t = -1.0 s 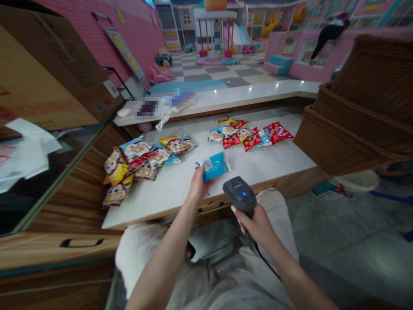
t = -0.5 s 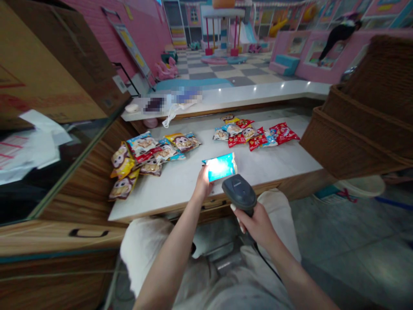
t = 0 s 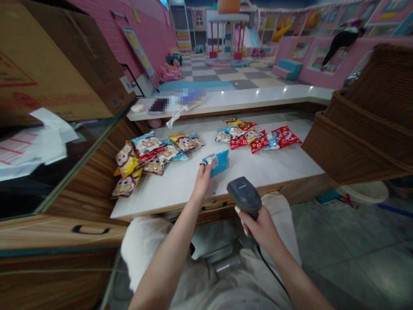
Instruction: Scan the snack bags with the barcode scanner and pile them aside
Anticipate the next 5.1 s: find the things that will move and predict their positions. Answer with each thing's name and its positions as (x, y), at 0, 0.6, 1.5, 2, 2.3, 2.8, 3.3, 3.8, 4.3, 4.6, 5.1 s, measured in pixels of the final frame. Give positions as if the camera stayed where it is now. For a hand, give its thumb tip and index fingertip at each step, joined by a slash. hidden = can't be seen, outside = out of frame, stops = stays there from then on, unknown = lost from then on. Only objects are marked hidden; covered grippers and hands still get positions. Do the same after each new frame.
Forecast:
gray barcode scanner: (245, 197) (243, 197) (252, 196) (256, 195) (258, 197) (244, 197) (243, 196) (243, 196) (241, 199) (246, 198) (254, 197)
blue snack bag: (217, 163) (174, 173) stops
blue snack bag: (223, 136) (223, 136) (221, 134) (229, 152) (235, 147) (219, 165) (220, 167) (220, 167) (154, 171) (152, 173) (155, 174)
blue snack bag: (235, 131) (235, 131) (236, 131) (246, 149) (232, 155) stops
red snack bag: (239, 141) (239, 141) (242, 140) (252, 160) stops
left hand: (211, 160)/(211, 158) (187, 181)/(182, 171) (244, 138)/(236, 129) (249, 155)/(246, 147) (229, 147)/(230, 147) (213, 165)/(210, 164) (215, 168)/(213, 164) (216, 167)/(214, 163) (173, 174)/(164, 164) (182, 174)/(171, 163) (238, 168)/(239, 153)

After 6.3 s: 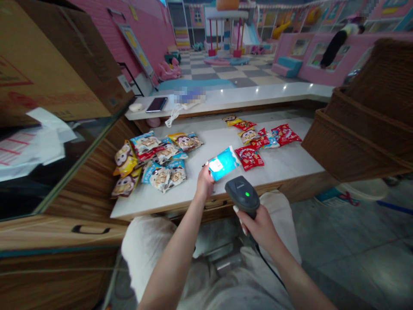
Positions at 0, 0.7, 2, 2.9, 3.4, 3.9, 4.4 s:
gray barcode scanner: (243, 196) (245, 199) (262, 196) (245, 195) (242, 195) (244, 196) (248, 194)
blue snack bag: hidden (171, 152) (165, 169) stops
red snack bag: (249, 158) (249, 158) (250, 155) (221, 167) (221, 168) (219, 165) (182, 144)
right hand: (234, 210)/(242, 220) (235, 213)/(245, 223) (253, 209)/(261, 218) (237, 208)/(245, 217) (234, 209)/(243, 220) (235, 209)/(244, 218) (240, 207)/(247, 215)

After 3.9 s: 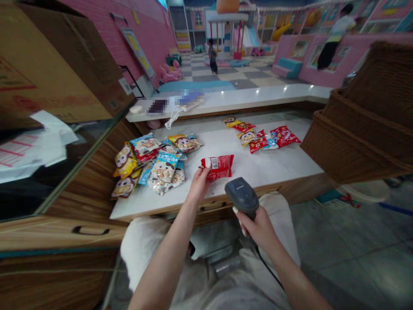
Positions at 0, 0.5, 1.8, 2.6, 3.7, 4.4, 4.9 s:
gray barcode scanner: (242, 197) (246, 196) (263, 181) (257, 204) (242, 207) (234, 205) (233, 204)
red snack bag: (218, 166) (181, 146) (178, 145) stops
yellow snack bag: (232, 121) (232, 121) (226, 124) (226, 156) (214, 171) (211, 171) (209, 170)
red snack bag: (244, 127) (244, 127) (242, 130) (243, 170) stops
left hand: (210, 163)/(211, 162) (191, 154)/(184, 142) (232, 132)/(235, 128) (224, 168)/(230, 159) (205, 165)/(202, 166) (215, 172)/(204, 165) (210, 170)/(203, 162)
right hand: (233, 211)/(242, 220) (237, 208)/(245, 217) (255, 188)/(261, 198) (249, 218)/(258, 229) (234, 221)/(242, 227) (228, 220)/(234, 224) (226, 217)/(233, 223)

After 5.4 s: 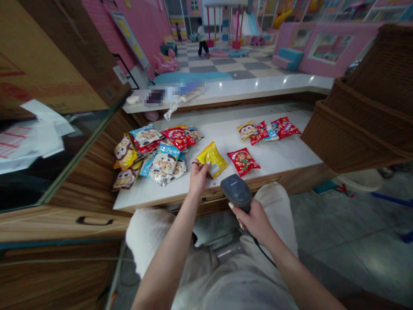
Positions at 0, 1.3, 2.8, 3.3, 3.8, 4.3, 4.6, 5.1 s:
gray barcode scanner: (237, 194) (255, 192) (245, 188) (251, 189) (257, 186) (270, 186) (266, 186) (254, 189)
yellow snack bag: (212, 160) (205, 151) stops
red snack bag: (243, 161) (241, 160) (222, 161) (208, 151) (201, 148) stops
yellow snack bag: (247, 130) (247, 130) (247, 130) (247, 130) (247, 130) (247, 128) (241, 135) (228, 158)
left hand: (211, 161)/(204, 153) (247, 171)/(246, 158) (218, 161)/(215, 160) (209, 158)/(211, 149) (223, 152)/(221, 141) (248, 137)/(251, 126) (237, 142)/(236, 133) (219, 153)/(217, 156)
right hand: (231, 207)/(237, 212) (246, 206)/(253, 213) (237, 201)/(243, 209) (242, 202)/(249, 209) (249, 198)/(255, 206) (262, 196)/(267, 204) (257, 197)/(263, 206) (246, 202)/(252, 208)

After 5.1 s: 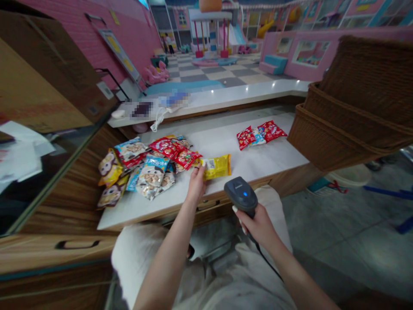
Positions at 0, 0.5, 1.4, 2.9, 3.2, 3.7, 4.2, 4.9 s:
gray barcode scanner: (241, 196) (234, 194) (239, 195) (263, 191) (254, 194) (242, 196) (237, 196) (236, 196)
yellow snack bag: (216, 166) (216, 168) hidden (163, 147) stops
red snack bag: (246, 138) (246, 138) (246, 138) (244, 137) (227, 155) (220, 169) stops
right hand: (234, 211)/(241, 216) (228, 208)/(233, 213) (231, 210)/(239, 217) (255, 203)/(259, 209) (247, 206)/(252, 213) (235, 210)/(241, 217) (230, 210)/(237, 216) (228, 209)/(235, 216)

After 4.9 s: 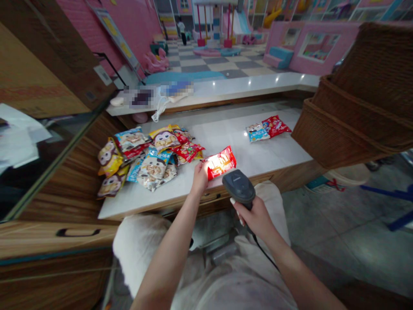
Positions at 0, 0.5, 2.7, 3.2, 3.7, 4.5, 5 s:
gray barcode scanner: (239, 189) (240, 189) (235, 190) (236, 189) (235, 190) (240, 189) (259, 184)
red snack bag: (220, 163) (220, 162) (218, 162) (217, 159) (193, 150) (152, 135) (154, 136)
right hand: (231, 202)/(238, 209) (232, 203)/(238, 209) (228, 204)/(235, 210) (229, 203)/(234, 210) (229, 203)/(235, 211) (231, 202)/(239, 209) (250, 195)/(255, 203)

